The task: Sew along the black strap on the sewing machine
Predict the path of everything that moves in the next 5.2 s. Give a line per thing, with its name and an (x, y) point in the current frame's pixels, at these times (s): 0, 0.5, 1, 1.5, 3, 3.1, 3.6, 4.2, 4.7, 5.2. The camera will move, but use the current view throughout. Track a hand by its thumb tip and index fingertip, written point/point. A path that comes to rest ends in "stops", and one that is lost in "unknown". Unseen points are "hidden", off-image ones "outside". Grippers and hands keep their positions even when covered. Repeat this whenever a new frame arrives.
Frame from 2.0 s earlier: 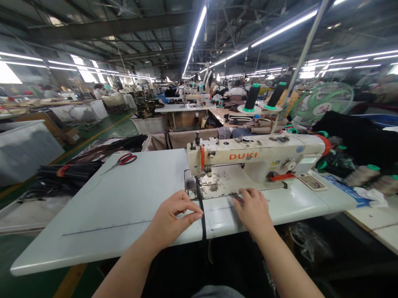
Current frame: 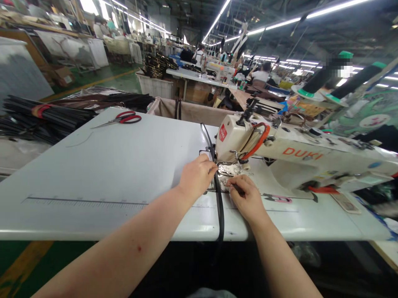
right hand: (232, 186)/(227, 186) (232, 186)/(226, 186) (232, 187)/(226, 187) (232, 186)/(225, 185) (231, 186)/(223, 182) (234, 182)/(226, 180) (223, 166)/(226, 170) (227, 171)/(224, 171) (224, 172)/(226, 180) (228, 171)/(230, 182)

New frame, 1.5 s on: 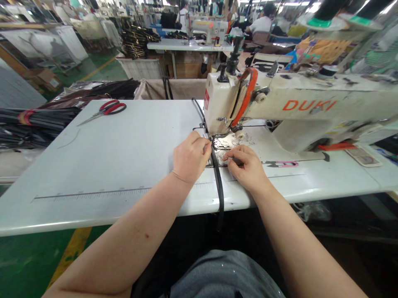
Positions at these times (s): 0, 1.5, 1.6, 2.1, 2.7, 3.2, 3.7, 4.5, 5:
left hand: (207, 142)/(207, 145) (210, 139)/(209, 141) (210, 138)/(209, 141) (209, 139)/(209, 140) (208, 143)/(211, 145) (209, 143)/(210, 147) (211, 146)/(210, 152) (211, 145)/(210, 151) (210, 142)/(210, 147)
right hand: (230, 159)/(223, 159) (229, 158)/(220, 156) (231, 155)/(223, 154) (219, 140)/(223, 143) (224, 145)/(221, 145) (220, 146)/(224, 154) (224, 144)/(228, 155) stops

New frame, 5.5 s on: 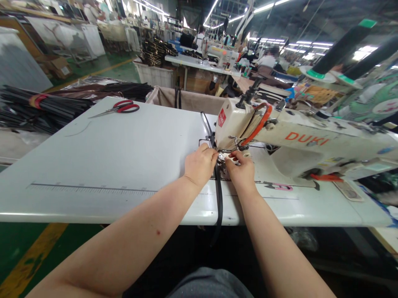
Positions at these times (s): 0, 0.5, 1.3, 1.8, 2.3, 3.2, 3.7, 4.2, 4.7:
left hand: (216, 153)/(215, 156) (215, 154)/(214, 155) (236, 175)/(238, 171) (242, 183)/(242, 183) (217, 163)/(210, 166) (215, 156)/(212, 157) (214, 156)/(208, 156) (213, 155)/(206, 158) (213, 155)/(206, 160)
right hand: (228, 158)/(228, 158) (224, 155)/(224, 160) (234, 174)/(236, 175) (237, 174)/(234, 169) (231, 185)/(223, 190) (224, 186)/(217, 186) (222, 188)/(219, 189) stops

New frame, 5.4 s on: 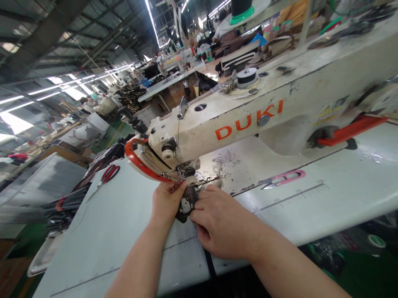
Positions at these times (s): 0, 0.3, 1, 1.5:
left hand: (186, 181)/(182, 191) (187, 181)/(183, 189) (188, 180)/(183, 192) (188, 179)/(189, 183)
right hand: (197, 225)/(199, 229) (197, 225)/(199, 229) (191, 212)/(205, 222) (202, 175)/(200, 178)

